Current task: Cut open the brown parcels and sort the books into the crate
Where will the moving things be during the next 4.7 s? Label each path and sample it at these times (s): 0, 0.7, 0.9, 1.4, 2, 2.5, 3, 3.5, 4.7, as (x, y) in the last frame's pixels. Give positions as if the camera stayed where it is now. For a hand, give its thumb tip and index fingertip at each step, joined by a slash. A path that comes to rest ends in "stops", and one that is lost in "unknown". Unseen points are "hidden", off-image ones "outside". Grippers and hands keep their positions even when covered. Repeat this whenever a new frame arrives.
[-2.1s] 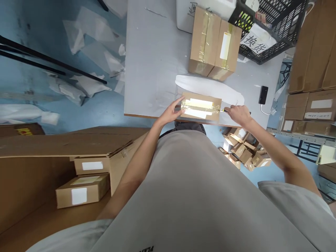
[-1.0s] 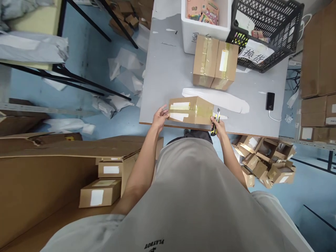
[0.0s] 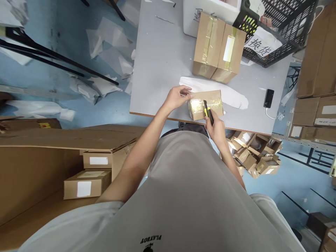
small brown taped cardboard parcel: (206, 105) (206, 105) (206, 105) (206, 105) (206, 106) (205, 107) (193, 106) (194, 107) (200, 110)
black and yellow utility knife: (209, 114) (196, 114) (194, 113) (193, 111) (193, 116) (222, 114) (212, 115) (212, 118) (195, 127)
left hand: (193, 97)/(192, 90) (194, 99)/(193, 95) (193, 98)/(193, 95) (192, 98)/(193, 95) (191, 99)/(192, 97) (192, 98)/(192, 96) (183, 107)/(181, 90) (180, 110)/(180, 94) (188, 112)/(186, 101)
right hand: (206, 116)/(207, 109) (195, 116)/(195, 109) (195, 116)/(196, 109) (196, 118)/(195, 113) (199, 122)/(194, 119) (218, 116)/(219, 115) (208, 113)/(209, 122) (208, 113)/(209, 121) (194, 131)/(193, 122)

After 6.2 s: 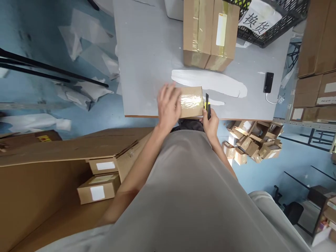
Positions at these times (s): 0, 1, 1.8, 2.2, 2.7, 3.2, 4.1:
small brown taped cardboard parcel: (187, 102) (183, 103) (185, 104) (186, 104) (174, 105) (195, 101) (202, 100)
black and yellow utility knife: (208, 108) (203, 104) (205, 112) (206, 115) (209, 107) (205, 105) (196, 101)
left hand: (184, 100)/(183, 90) (199, 106)/(202, 98) (199, 106)/(202, 100) (198, 107)/(202, 100) (177, 108)/(181, 98) (172, 102)/(175, 93) (188, 105)/(186, 95)
right hand: (205, 109)/(202, 111) (202, 112)/(208, 100) (207, 119)/(209, 108) (209, 123)/(209, 113) (206, 103)/(205, 107) unknown

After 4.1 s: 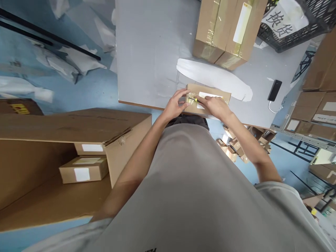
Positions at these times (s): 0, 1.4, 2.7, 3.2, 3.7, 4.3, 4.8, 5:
small brown taped cardboard parcel: (207, 102) (207, 101) (199, 90) (201, 91) stops
black and yellow utility knife: (200, 101) (235, 108) hidden (213, 100) (187, 96) (183, 98) (181, 101) (188, 102)
left hand: (191, 104)/(191, 92) (192, 102)/(190, 91) (180, 77)/(182, 72) (187, 76)/(187, 72) stops
right hand: (199, 104)/(196, 96) (236, 110)/(232, 106) unknown

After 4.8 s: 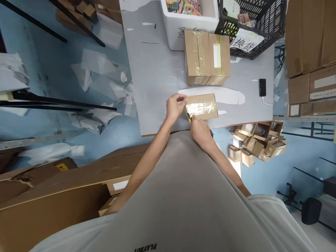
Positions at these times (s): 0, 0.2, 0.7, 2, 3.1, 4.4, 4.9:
small brown taped cardboard parcel: (202, 107) (203, 108) (203, 108) (202, 106) (202, 107) (201, 109) (217, 104)
black and yellow utility knife: (190, 119) (196, 119) (193, 119) (221, 111) (221, 111) (236, 109) (236, 109)
left hand: (187, 100)/(187, 98) (188, 100)/(188, 98) (188, 101)/(188, 99) (216, 109)/(216, 107) (214, 110)/(214, 107) (189, 111)/(186, 107) (198, 104)/(195, 107)
right hand: (194, 123)/(193, 119) (196, 122)/(196, 118) (195, 122)/(195, 118) (220, 114)/(219, 108) (223, 117)/(220, 115) (211, 107)/(212, 99) (234, 99)/(230, 98)

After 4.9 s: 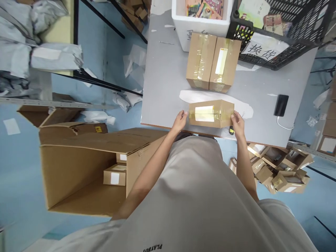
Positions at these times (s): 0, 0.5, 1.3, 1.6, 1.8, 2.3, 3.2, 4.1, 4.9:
small brown taped cardboard parcel: (211, 114) (195, 109) (191, 112) (190, 111) (190, 112) (189, 111) (191, 113) (188, 109) (188, 109)
left hand: (189, 109)/(189, 111) (177, 107)/(175, 107) (175, 107)/(173, 113) (176, 107)/(172, 112) (177, 108)/(171, 114) (174, 116)/(172, 115) (174, 126)/(177, 117) (180, 107)/(185, 92) (185, 115)/(190, 111)
right hand: (231, 114)/(231, 110) (212, 113)/(210, 112) (206, 109)/(211, 114) (205, 109)/(209, 115) (205, 110)/(208, 116) (205, 107)/(209, 100) (218, 119)/(224, 108) (197, 112)/(197, 104) (192, 119)/(192, 120)

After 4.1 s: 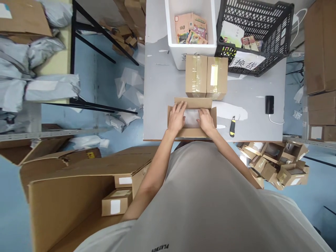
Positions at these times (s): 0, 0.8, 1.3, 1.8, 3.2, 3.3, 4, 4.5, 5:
small brown taped cardboard parcel: (192, 118) (192, 118) (193, 123) (194, 125) (190, 130) stops
white foam wrapping sleeve: (192, 118) (196, 119) (194, 119) (194, 121) (190, 117) (191, 117) (194, 121) (192, 129) (192, 129)
children's math book: hidden hidden hidden hidden (206, 119) (207, 122) (247, 121) (218, 93) (179, 93)
left hand: (183, 118)/(186, 103) (189, 124)/(192, 120) (190, 128)/(192, 128) (190, 128)/(193, 129) (182, 115)/(168, 102) (181, 113)/(166, 102) (180, 124)/(178, 120) (186, 114)/(189, 107) (166, 118)/(173, 112)
right hand: (199, 119)/(198, 113) (196, 127)/(195, 128) (203, 117)/(202, 114) unknown

